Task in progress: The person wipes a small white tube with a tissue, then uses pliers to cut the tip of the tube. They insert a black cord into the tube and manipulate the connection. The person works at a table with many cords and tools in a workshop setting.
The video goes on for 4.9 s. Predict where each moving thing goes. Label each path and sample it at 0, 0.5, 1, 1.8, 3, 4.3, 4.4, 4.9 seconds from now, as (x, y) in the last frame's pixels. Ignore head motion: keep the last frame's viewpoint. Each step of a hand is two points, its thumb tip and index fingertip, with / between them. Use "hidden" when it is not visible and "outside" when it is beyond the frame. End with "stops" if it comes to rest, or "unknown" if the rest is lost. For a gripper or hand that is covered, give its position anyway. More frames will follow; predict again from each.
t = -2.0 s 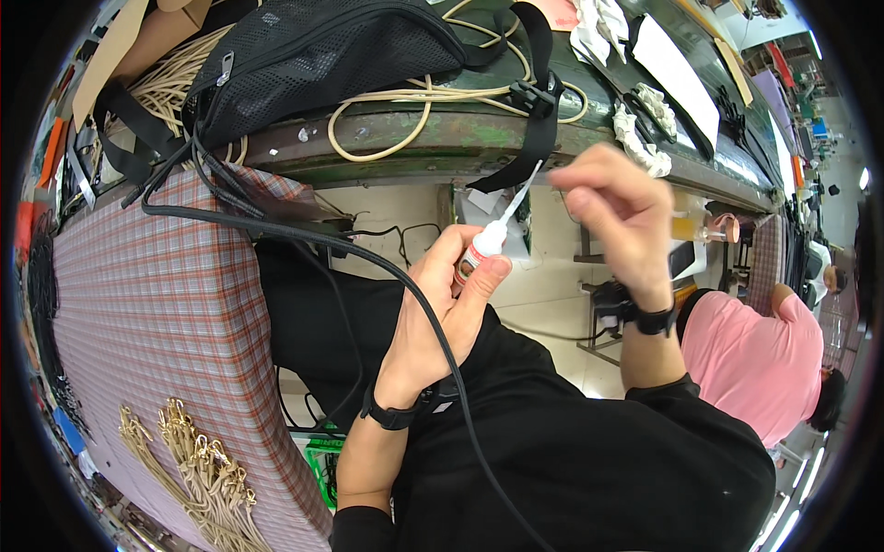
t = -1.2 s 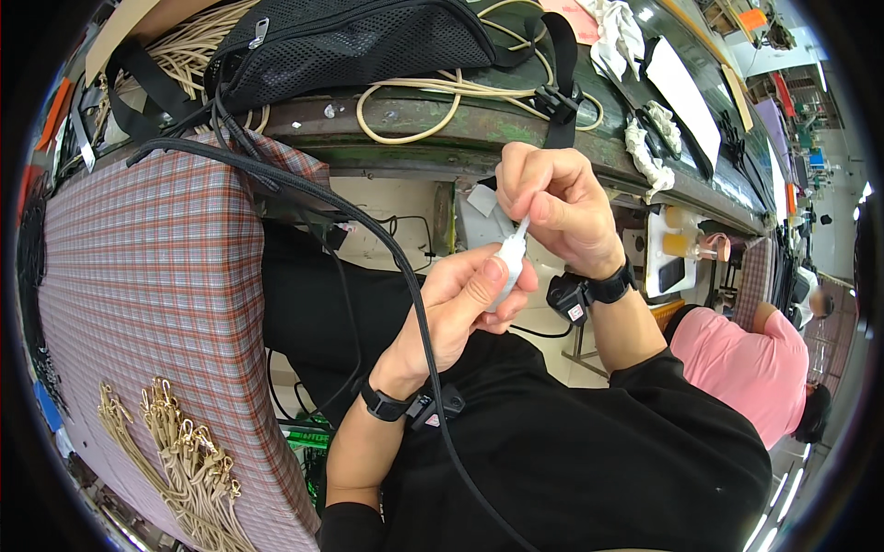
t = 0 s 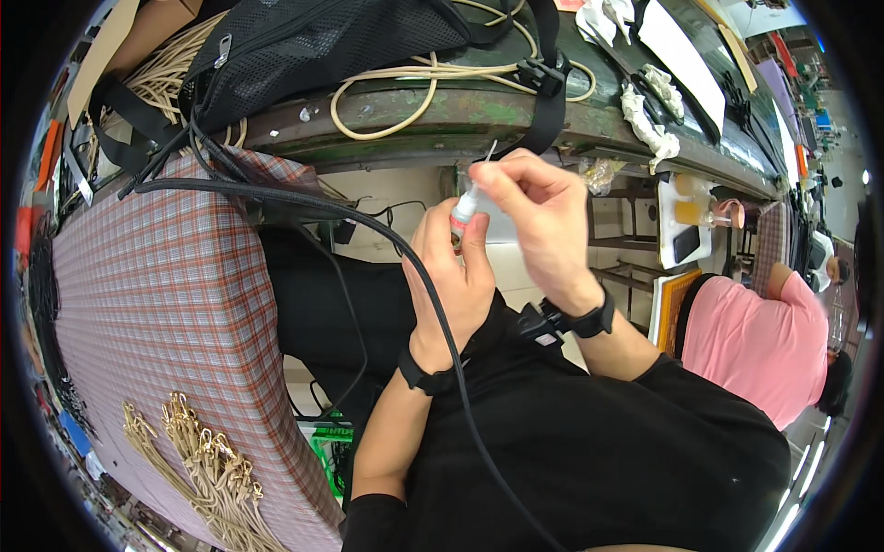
small white glue bottle: (464, 214) (465, 198) (463, 204) (460, 200) (465, 188) (450, 200) stops
thin translucent nozzle tip: (483, 166) (472, 144) (467, 140) (463, 135) (464, 127) (461, 134) stops
scissors with cloth-wrapped handles: (638, 88) (639, 85) (672, 111) (594, 186) (562, 155) stops
crumpled white tissue: (605, 18) (605, 18) (615, 15) (562, 43) stops
left hand: (479, 216)/(463, 209) (471, 190)/(487, 204) (458, 180)/(483, 198) (450, 149)/(472, 203) (453, 144)/(472, 204) (373, 169)/(472, 202) (374, 168)/(471, 201) (379, 162)/(465, 203)
right hand: (482, 173)/(476, 170) (658, 110)/(661, 87) (673, 136)/(672, 115) (589, 223)/(609, 194) (571, 196)/(594, 164) stops

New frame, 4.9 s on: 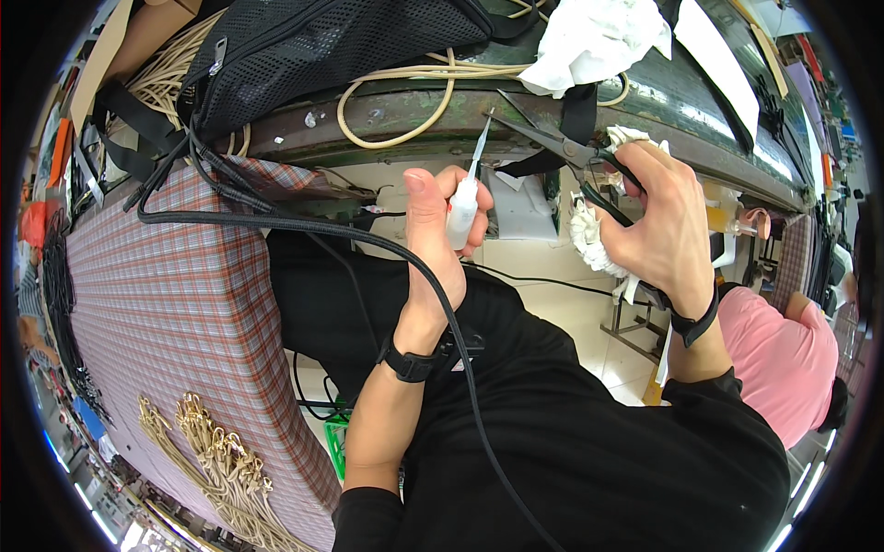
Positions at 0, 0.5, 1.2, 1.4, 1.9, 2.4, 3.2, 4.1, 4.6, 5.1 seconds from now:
small white glue bottle: (461, 214) (478, 187) (438, 187) (419, 178) (284, 115) (294, 113) stops
left hand: (390, 171)/(485, 210) (448, 123)/(493, 188) (454, 199)/(455, 180) (442, 187)/(424, 154) (324, 110)/(287, 96) (415, 168)/(342, 186) (464, 181)/(435, 195) (485, 153)/(480, 154) stops

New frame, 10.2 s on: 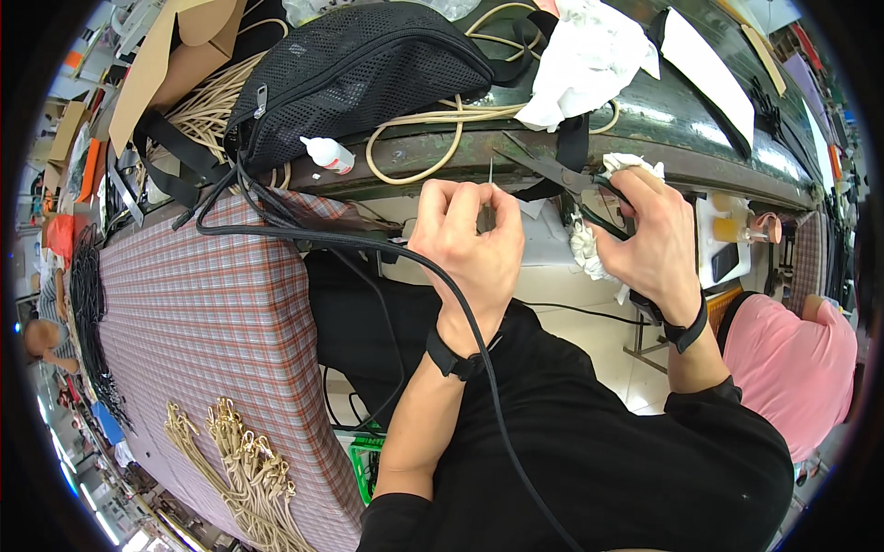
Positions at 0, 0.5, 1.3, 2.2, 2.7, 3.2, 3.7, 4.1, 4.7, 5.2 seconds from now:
small white glue bottle: (329, 155) (329, 155) (329, 155) (329, 155) (329, 155) (329, 155) (329, 155) (335, 146) (341, 141) (345, 139)
thin translucent nozzle tip: (490, 170) (490, 175) (415, 318) (428, 317) (410, 317) (414, 306) (413, 177) (323, 98) (323, 107) (334, 124)
scissors with cloth-wrapped handles: (583, 186) (579, 196) (681, 143) stops
left hand: (492, 193)/(489, 195) (491, 195)/(485, 199) (419, 342)/(429, 332) (427, 332)/(429, 330) (407, 326)/(403, 325) (414, 310)/(411, 310) (371, 261)/(369, 255) (377, 142)/(319, 132) (360, 140)/(328, 132) (357, 142)/(332, 132)
right hand: (594, 228)/(611, 194) (595, 232)/(612, 196) (698, 129)/(711, 118) (430, 262)/(431, 268) (427, 314)/(419, 306) (422, 324)/(402, 305) (418, 174)/(419, 168) (321, 102)/(323, 96) (320, 105)/(320, 103) (334, 115)/(329, 113)

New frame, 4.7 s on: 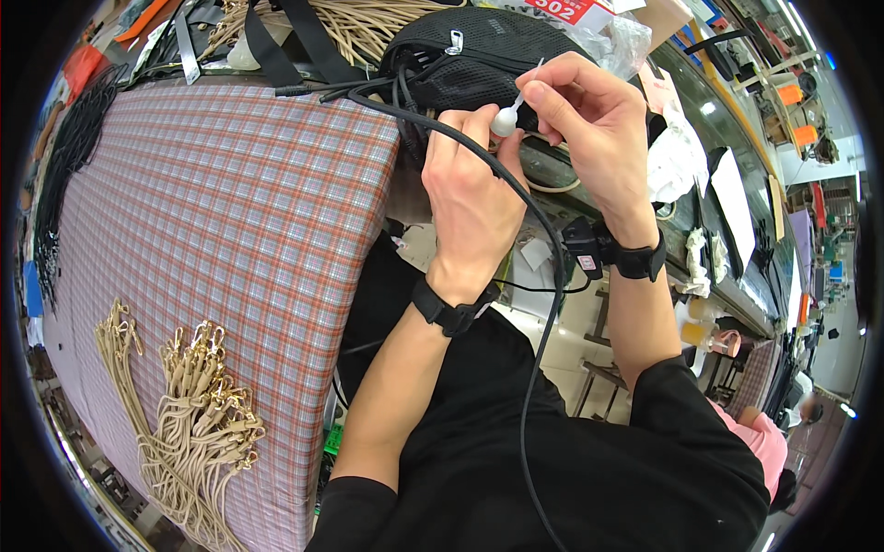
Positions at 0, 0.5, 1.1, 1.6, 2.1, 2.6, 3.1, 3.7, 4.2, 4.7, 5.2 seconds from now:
small white glue bottle: (503, 124) (508, 125) (506, 122) (503, 131) (499, 126) (496, 120) (491, 126) (442, 110) (427, 105) (434, 108) (439, 105)
thin translucent nozzle tip: (525, 90) (521, 109) (526, 94) (517, 110) (513, 102) (510, 91) (508, 98) (431, 75) (415, 67) (422, 71) (433, 70)
left hand: (512, 133)/(496, 110) (508, 133)/(499, 112) (509, 130)/(502, 110) (506, 140)/(499, 115) (507, 138)/(497, 113) (496, 132)/(500, 107) (493, 140)/(495, 111) (454, 124)/(451, 100) (444, 118)/(439, 94) (450, 123)/(445, 102) (458, 121)/(444, 93)
right hand: (527, 87)/(521, 85) (525, 102)/(525, 98) (541, 98)/(527, 78) (514, 102)/(522, 107) (507, 102)/(516, 106) (520, 100)/(511, 91) (512, 104)/(511, 100) (736, 277)/(759, 274) (772, 410)/(778, 419) (547, 362)/(555, 356) (535, 388)/(534, 393)

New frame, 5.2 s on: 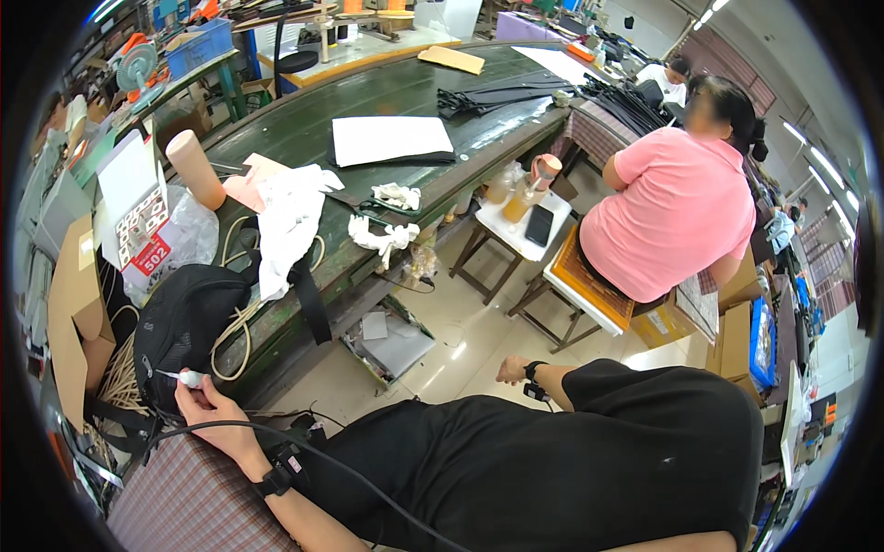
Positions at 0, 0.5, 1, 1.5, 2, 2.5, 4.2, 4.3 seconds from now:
small white glue bottle: (191, 379) (195, 380) (202, 370) (203, 370) (197, 380) (205, 376) (206, 374) (208, 364)
thin translucent nozzle tip: (167, 373) (175, 371) (185, 360) (184, 359) (176, 368) (188, 364) (189, 360) (192, 350)
left hand: (202, 377)/(185, 372) (206, 379)/(195, 374) (215, 373)/(197, 367) (214, 372)/(194, 365) (209, 379)/(190, 372) (217, 380)/(198, 372) (216, 375)/(196, 368) (218, 365)/(197, 356)
right hand: (495, 380)/(501, 381) (391, 330)/(376, 323) unknown

